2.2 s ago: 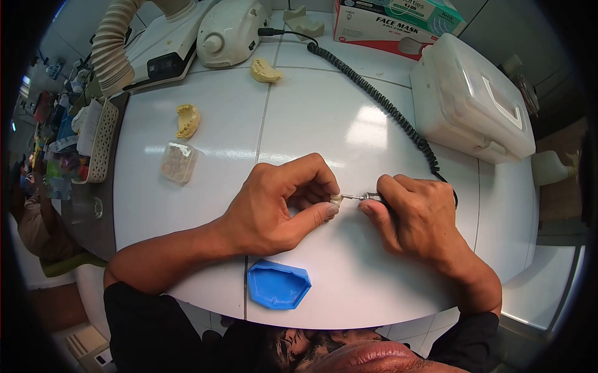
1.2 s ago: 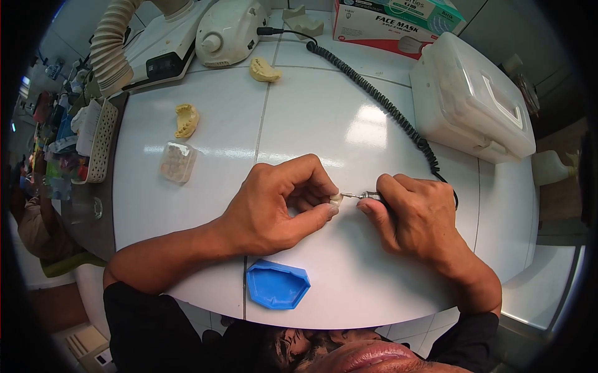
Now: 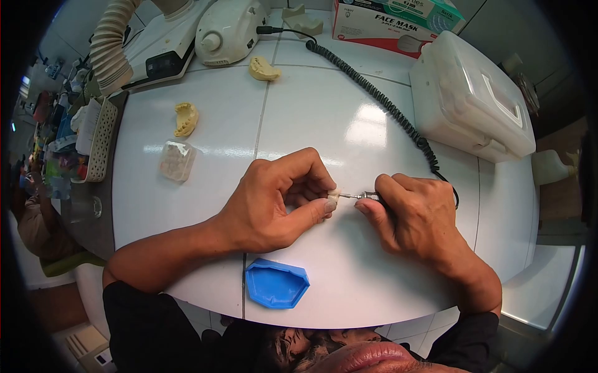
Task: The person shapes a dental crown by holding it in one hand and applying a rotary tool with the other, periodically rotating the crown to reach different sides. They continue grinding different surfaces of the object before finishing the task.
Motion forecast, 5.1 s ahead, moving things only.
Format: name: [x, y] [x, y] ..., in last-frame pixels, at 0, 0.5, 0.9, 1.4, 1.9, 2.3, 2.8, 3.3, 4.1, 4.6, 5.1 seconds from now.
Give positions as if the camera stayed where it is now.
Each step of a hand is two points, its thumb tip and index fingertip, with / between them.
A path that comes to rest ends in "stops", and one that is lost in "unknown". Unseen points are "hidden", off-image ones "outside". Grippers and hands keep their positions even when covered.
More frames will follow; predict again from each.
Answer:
left hand: [327, 208]/[323, 193] [328, 207]/[324, 191] [327, 209]/[325, 192] [325, 209]/[324, 193] [326, 211]/[326, 195] [327, 212]/[326, 195] [328, 208]/[326, 193] [330, 209]/[327, 192] [330, 201]/[335, 182] stops

